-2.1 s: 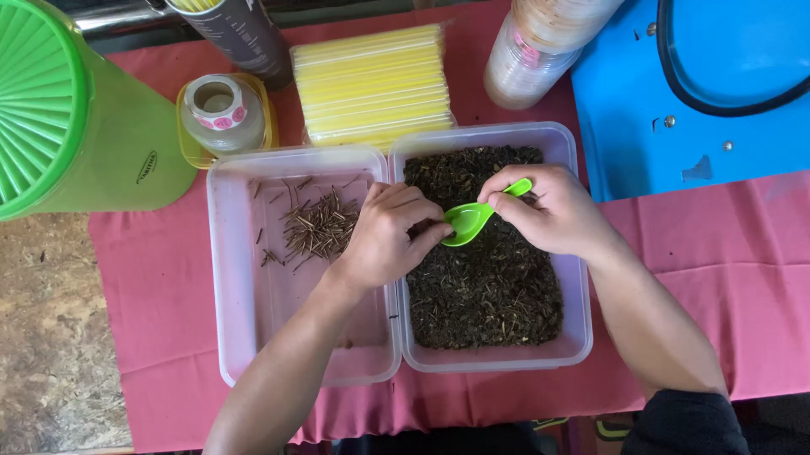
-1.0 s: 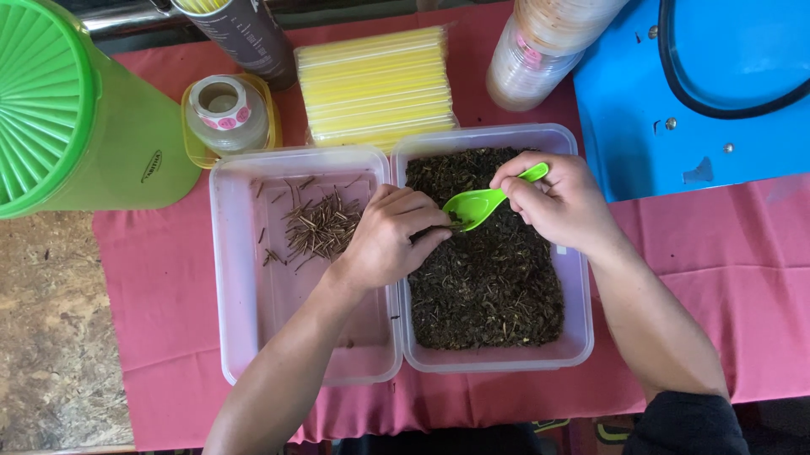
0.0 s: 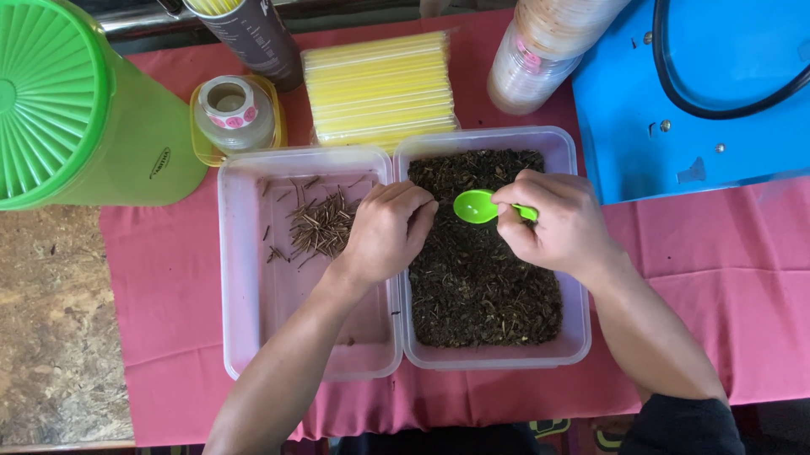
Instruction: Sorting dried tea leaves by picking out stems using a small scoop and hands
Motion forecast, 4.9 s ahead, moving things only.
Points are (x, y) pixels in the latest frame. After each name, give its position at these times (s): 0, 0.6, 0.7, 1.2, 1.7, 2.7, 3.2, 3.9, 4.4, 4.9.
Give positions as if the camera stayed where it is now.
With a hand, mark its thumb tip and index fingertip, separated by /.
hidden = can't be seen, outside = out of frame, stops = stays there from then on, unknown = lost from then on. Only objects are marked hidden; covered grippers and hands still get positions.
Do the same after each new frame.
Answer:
small green plastic scoop: (490, 207) (473, 222) (472, 222) (473, 216) (477, 218) (471, 225) (473, 223) (485, 219) (488, 215) (484, 202)
left hand: (430, 203)/(431, 209) (338, 225)/(339, 217) (326, 226)/(329, 220) (417, 235)/(419, 224) (420, 234)/(422, 227) (426, 222)/(434, 215) stops
right hand: (509, 199)/(502, 212) (485, 204)/(478, 216) (485, 204)/(474, 215) (486, 202)/(476, 210) (488, 203)/(482, 213) (482, 209)/(476, 222) (482, 211)/(485, 232) (495, 206)/(493, 219) (507, 209)/(502, 223) (483, 197)/(487, 206)

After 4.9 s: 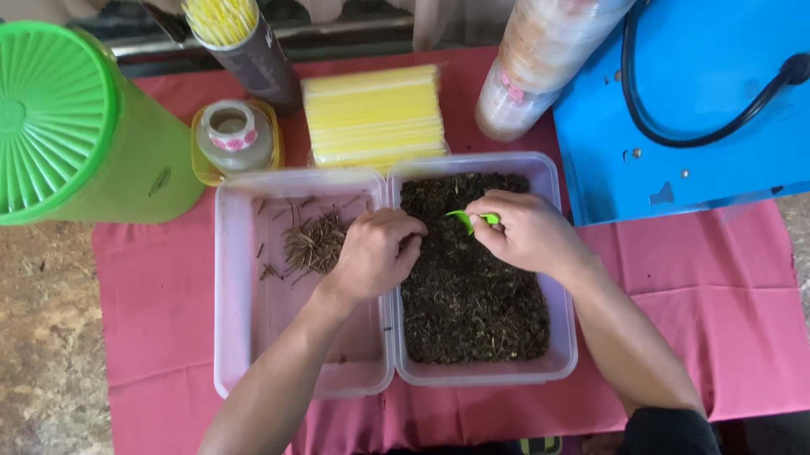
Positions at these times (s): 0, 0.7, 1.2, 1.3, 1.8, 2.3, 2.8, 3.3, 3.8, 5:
small green plastic scoop: (472, 220) (493, 215) (486, 239) (481, 238) (500, 233) (489, 224) (487, 222) (467, 228) (469, 222) (453, 214)
left hand: (416, 234)/(425, 233) (418, 238)/(424, 235) (420, 238)/(423, 234) (421, 239)/(424, 235) (420, 238)/(424, 236) (420, 239)/(422, 236) (419, 238)/(425, 234) (421, 235)/(425, 232) (423, 234)/(429, 233) (417, 237)/(419, 208)
right hand: (472, 215)/(476, 223) (505, 204)/(509, 222) (496, 225)/(499, 245) (480, 227)/(490, 252) (509, 207)/(514, 224) (499, 201)/(496, 215) (502, 209)/(504, 228) (478, 214)/(472, 227) (481, 201)/(474, 211) (466, 206)/(457, 208)

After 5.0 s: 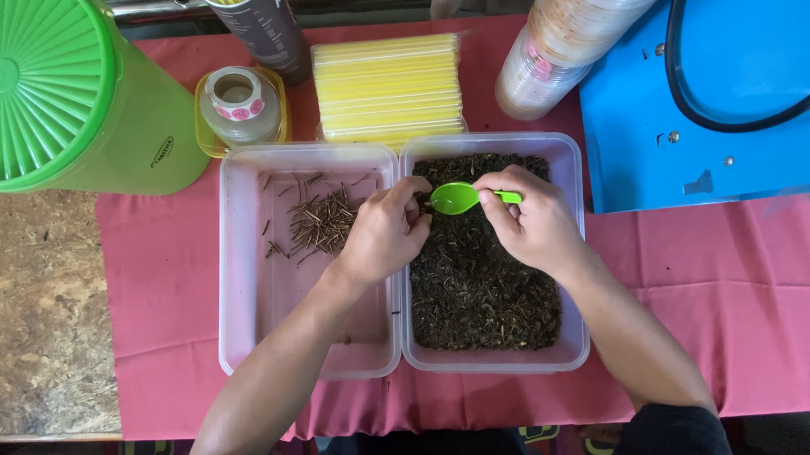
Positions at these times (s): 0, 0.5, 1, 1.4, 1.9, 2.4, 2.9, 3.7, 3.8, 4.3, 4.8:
small green plastic scoop: (470, 197) (472, 203) (474, 206) (480, 198) (477, 195) (472, 198) (473, 200) (487, 207) (484, 209) (476, 217) (500, 212)
left hand: (429, 220)/(433, 190) (428, 210)/(432, 194) (428, 224)/(434, 204) (419, 207)/(436, 201) (425, 216)/(432, 198) (422, 217)/(431, 206) (434, 222)/(436, 215) (424, 198)/(427, 191) (427, 201)/(430, 192) (350, 212)/(355, 207) (428, 218)/(435, 209)
right hand: (484, 189)/(475, 191) (486, 192)/(477, 196) (488, 192)/(478, 197) (498, 184)/(489, 189) (492, 184)/(485, 188) (486, 190)/(474, 195) (483, 194)/(473, 197) (496, 208)/(489, 208) (492, 208)/(486, 211) (484, 211)/(480, 212) (511, 207)/(507, 217)

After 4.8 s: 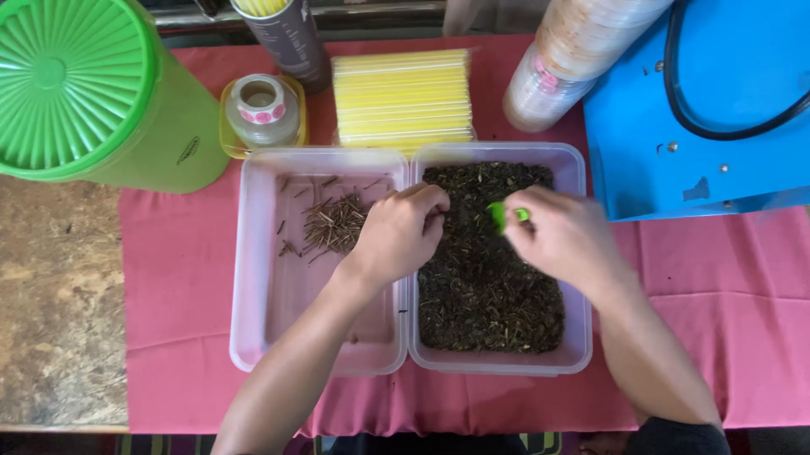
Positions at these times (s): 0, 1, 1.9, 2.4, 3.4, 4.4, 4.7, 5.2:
small green plastic scoop: (505, 215) (519, 202) (485, 206) (472, 214) (501, 206) (527, 199) (519, 194) (509, 216)
left hand: (436, 221)/(443, 212) (436, 208)/(441, 199) (433, 204)/(440, 197) (436, 204)/(442, 197) (439, 200)/(443, 200) (433, 204)/(442, 199) stops
right hand: (515, 211)/(511, 221) (531, 197)/(528, 207) (492, 209)/(485, 207) (482, 216)/(473, 216) (523, 193)/(511, 199) (541, 190)/(533, 196) (534, 192)/(520, 202) (518, 206)/(517, 221)

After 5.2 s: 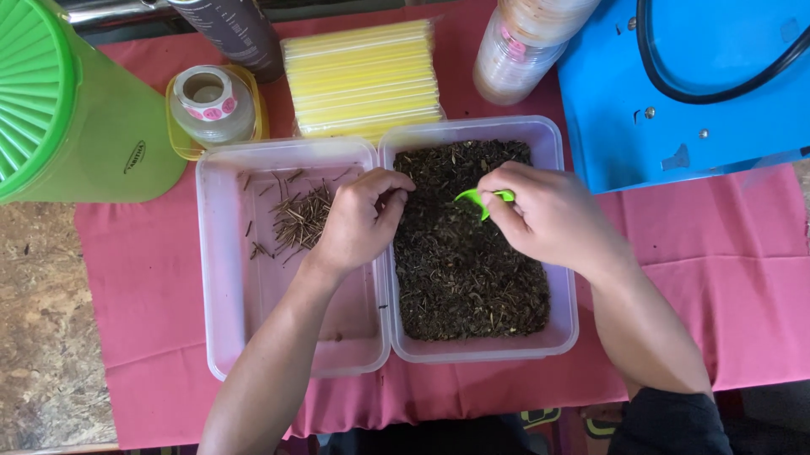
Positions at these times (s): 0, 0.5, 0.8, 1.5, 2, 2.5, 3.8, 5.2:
small green plastic scoop: (482, 201) (465, 221) (456, 269) (467, 221) (477, 206) (461, 204) (449, 231) (513, 206)
left hand: (399, 192)/(414, 187) (402, 193)/(415, 187) (400, 190)/(415, 185) (398, 190)/(415, 189) (399, 191)/(416, 187) (402, 193)/(415, 188) (401, 194)/(416, 188) (423, 214)/(417, 214)
right hand: (490, 190)/(491, 206) (474, 212)/(484, 235) (468, 274)/(472, 285) (485, 223)/(477, 232) (494, 196)/(487, 212) (474, 191)/(466, 201) (454, 208)/(457, 227) (524, 192)/(526, 200)

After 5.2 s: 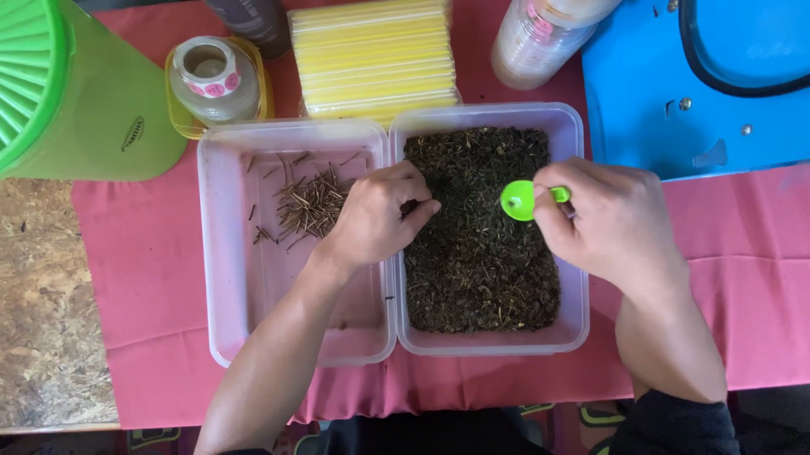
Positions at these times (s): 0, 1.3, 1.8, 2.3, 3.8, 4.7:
small green plastic scoop: (532, 198) (513, 189) (500, 207) (487, 210) (515, 197) (489, 213)
left hand: (435, 203)/(428, 203) (428, 195)/(435, 195) stops
right hand: (545, 184)/(546, 193) (530, 164)/(526, 182) (517, 182)/(523, 207) (499, 185)/(505, 214) (527, 170)/(530, 189) (482, 190)/(486, 209)

